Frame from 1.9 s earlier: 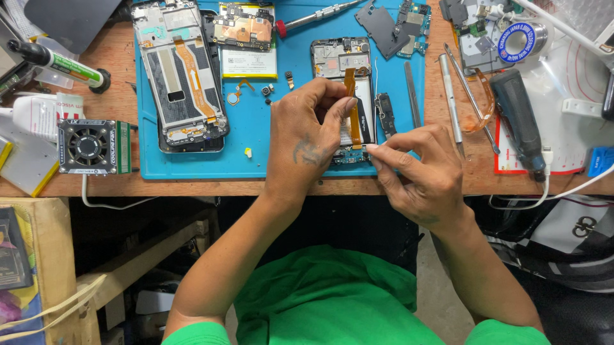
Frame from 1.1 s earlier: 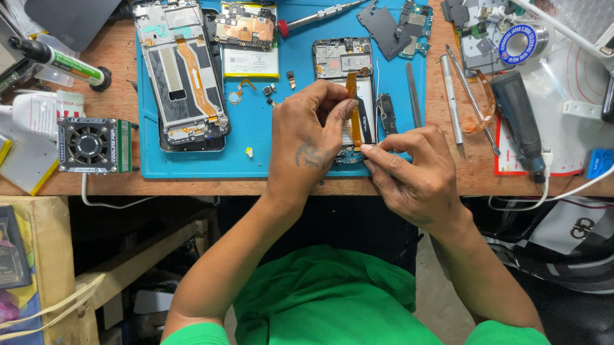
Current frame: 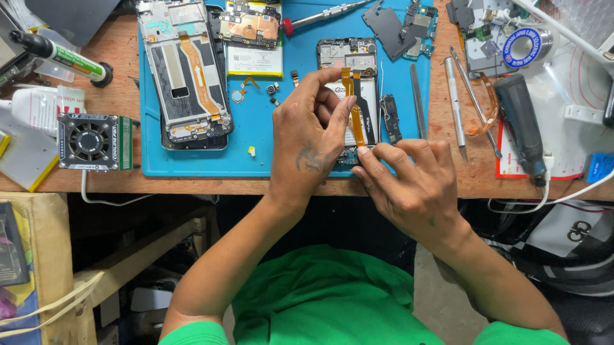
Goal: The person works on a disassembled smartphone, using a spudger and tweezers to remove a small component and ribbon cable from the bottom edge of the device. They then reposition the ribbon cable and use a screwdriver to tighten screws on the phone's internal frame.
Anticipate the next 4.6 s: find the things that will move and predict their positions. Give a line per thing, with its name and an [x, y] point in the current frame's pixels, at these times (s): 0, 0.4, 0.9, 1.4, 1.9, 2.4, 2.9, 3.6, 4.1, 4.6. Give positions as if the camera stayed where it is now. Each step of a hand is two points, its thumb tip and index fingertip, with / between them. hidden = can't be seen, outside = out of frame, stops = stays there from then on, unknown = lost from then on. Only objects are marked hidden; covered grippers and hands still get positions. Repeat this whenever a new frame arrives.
metal tweezers: [418, 102] [418, 102] [418, 102] [418, 102] [418, 102] [418, 102] [418, 102] [418, 102] [418, 102] [409, 111]
left hand: [352, 99]/[343, 72] [346, 96]/[340, 70] [341, 98]/[339, 74] [342, 98]/[339, 77] [341, 98]/[341, 78] [342, 97]/[341, 79] [341, 96]/[341, 75] [340, 103]/[341, 82] [314, 156]/[315, 143] [313, 156]/[313, 143]
right hand: [357, 171]/[362, 152] [358, 172]/[360, 151] [358, 167]/[364, 151] [359, 168]/[362, 151] [362, 170]/[363, 154] [365, 168]/[361, 152] [361, 168]/[361, 152] [369, 169]/[360, 153] [389, 149]/[409, 135] [409, 145]/[423, 129]

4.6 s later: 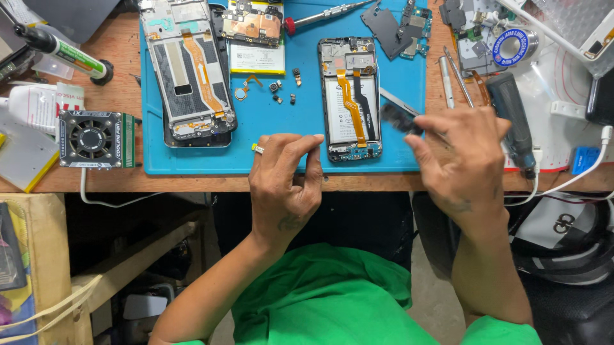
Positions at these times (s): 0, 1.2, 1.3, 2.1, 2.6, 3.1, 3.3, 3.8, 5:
black speaker module: [399, 119] [351, 151] [351, 151] [352, 150] [354, 150] [362, 148] stops
left hand: [316, 151]/[316, 139] [334, 162]/[331, 156] [335, 161]/[329, 157] [335, 164]/[329, 146] [337, 160]/[333, 150] [342, 178]/[368, 147] [348, 180]/[367, 148] stops
right hand: [407, 141]/[421, 125] [371, 163]/[372, 147] [369, 164]/[371, 151] [370, 164]/[372, 149] [359, 174]/[365, 154] [390, 168]/[403, 161] [391, 167]/[391, 154] [384, 164]/[380, 146] [389, 171]/[378, 146]

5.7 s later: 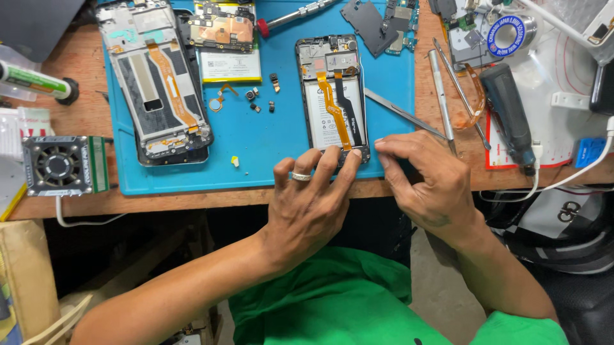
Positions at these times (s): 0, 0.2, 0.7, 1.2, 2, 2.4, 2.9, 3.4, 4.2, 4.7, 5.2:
black speaker module: [346, 155] [349, 153] [349, 153] [351, 153] [350, 153] [350, 152] [348, 151] [346, 152] [348, 152] [349, 150] [359, 153]
red-capped screwdriver: [300, 12] [300, 12] [300, 12] [300, 12] [300, 12] [300, 12] [300, 12] [281, 20] outside [479, 62] [454, 84]
left hand: [339, 184]/[355, 152] [340, 184]/[358, 152] [341, 186]/[358, 151] [340, 185]/[362, 151] [342, 185]/[358, 156] [342, 186]/[359, 156] [340, 184]/[357, 153] [340, 184]/[357, 153] [345, 183]/[356, 153] [343, 179]/[355, 152] [349, 165]/[350, 153]
right hand: [381, 158]/[382, 145] [380, 156]/[379, 144] [381, 165]/[373, 143] [418, 122]/[419, 98] [496, 98]/[503, 80] [479, 94]/[482, 77] [422, 43]/[422, 34] [294, 15]/[288, 4] outside [494, 52]/[545, 14] [470, 72]/[511, 35]

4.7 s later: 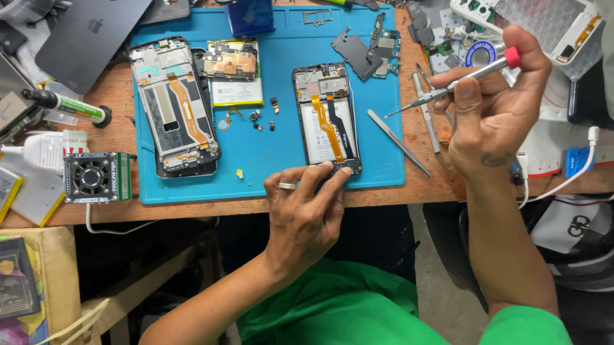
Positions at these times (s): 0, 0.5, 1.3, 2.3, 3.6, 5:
red-capped screwdriver: [454, 86] [437, 106] [438, 134] [418, 64] [409, 157] [432, 157]
left hand: [337, 195]/[345, 169] [340, 181]/[339, 170] [379, 155]/[374, 152] [371, 161]/[374, 152] [340, 164]/[334, 149] [328, 189]/[329, 176]
right hand: [462, 78]/[503, 44] [445, 95]/[478, 63] [448, 128]/[481, 97] [415, 66]/[437, 49] [424, 158]/[454, 147] [422, 157]/[478, 136]

